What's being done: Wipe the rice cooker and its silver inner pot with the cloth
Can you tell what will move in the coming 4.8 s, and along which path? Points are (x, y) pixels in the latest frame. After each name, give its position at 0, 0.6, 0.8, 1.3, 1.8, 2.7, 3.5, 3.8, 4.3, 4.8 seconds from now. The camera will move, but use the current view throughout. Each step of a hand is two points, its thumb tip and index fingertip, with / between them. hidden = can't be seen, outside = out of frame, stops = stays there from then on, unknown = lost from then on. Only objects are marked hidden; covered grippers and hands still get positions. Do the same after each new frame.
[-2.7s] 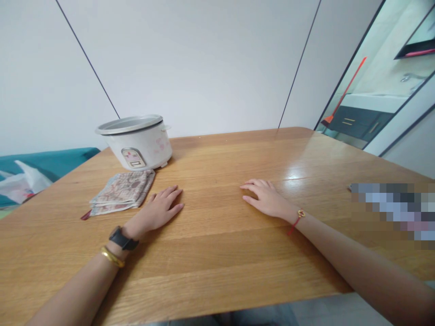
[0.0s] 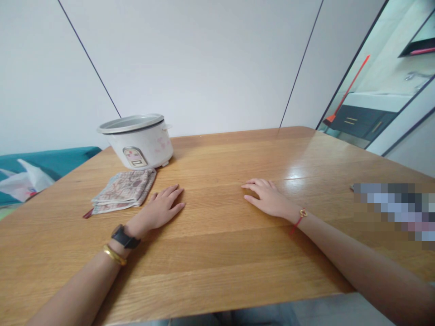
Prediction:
right hand: (246, 196)/(242, 188) (246, 195)/(242, 188) (246, 195)/(241, 188) (246, 196)/(242, 188) (245, 196)/(246, 187) (252, 192)/(249, 188) (251, 191)/(249, 188) (252, 191)/(251, 193) (254, 191)/(253, 194) (251, 191)/(248, 187)

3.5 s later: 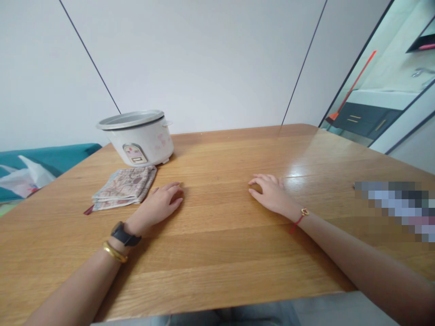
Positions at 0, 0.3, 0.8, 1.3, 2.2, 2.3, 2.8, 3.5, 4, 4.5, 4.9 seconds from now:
left hand: (180, 199)/(182, 195) (180, 198)/(180, 201) (179, 197)/(178, 203) (182, 199)/(185, 193) (180, 198)/(181, 201) (181, 199)/(182, 200) (182, 200)/(182, 200) (173, 200)/(182, 198) (179, 199)/(177, 203) stops

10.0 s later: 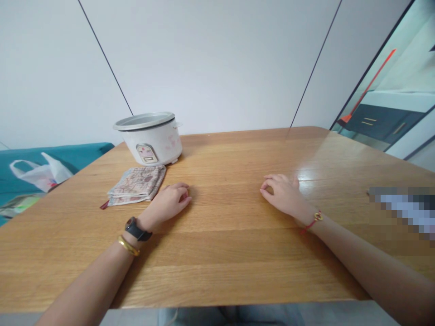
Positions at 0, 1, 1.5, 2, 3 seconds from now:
white rice cooker: (152, 144) (152, 144) (153, 143) (179, 141) (225, 139)
silver inner pot: (145, 121) (145, 121) (146, 122) (175, 119) (225, 116)
right hand: (264, 188)/(264, 192) (216, 163)/(217, 149) (169, 129)/(185, 126) (205, 120)/(199, 127) (243, 130)/(242, 130)

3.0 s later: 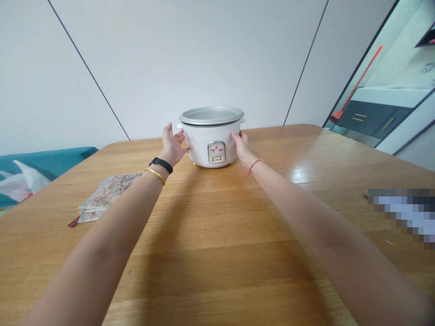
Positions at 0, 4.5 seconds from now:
white rice cooker: (212, 142) (209, 116)
silver inner pot: (211, 116) (169, 182)
patterned cloth: (109, 195) (256, 184)
left hand: (171, 122)/(174, 122) (147, 196)/(144, 181)
right hand: (232, 131)/(232, 131) (256, 192)/(247, 181)

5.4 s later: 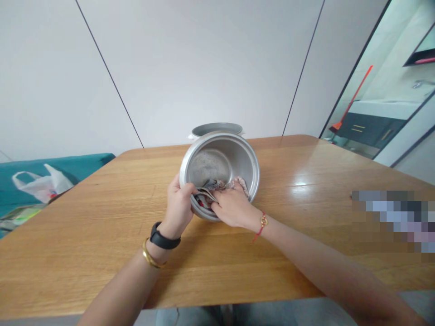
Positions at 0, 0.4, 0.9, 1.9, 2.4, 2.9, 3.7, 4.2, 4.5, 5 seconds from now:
silver inner pot: (220, 174) (214, 178) (219, 180) (223, 179) (217, 185) (218, 182) (227, 186) (225, 183) (223, 181) (220, 178)
patterned cloth: (217, 190) (211, 196) (226, 187) (212, 198) (228, 177) (213, 199) (220, 158) (207, 185) (226, 164) (204, 193)
left hand: (198, 190)/(195, 183) (190, 192)/(187, 185) (199, 178)/(200, 166) (194, 181)/(182, 165) (195, 165)/(193, 147) (191, 173)/(173, 157) (197, 176)/(195, 152) (192, 181)/(185, 166) stops
right hand: (211, 200)/(211, 198) (204, 207)/(205, 207) (223, 198)/(224, 194) (204, 218)/(215, 212) (229, 198)/(230, 181) (214, 225)/(214, 215) (228, 171)/(218, 173) (198, 203)/(190, 191) (223, 177)/(219, 166) (196, 193)/(192, 198)

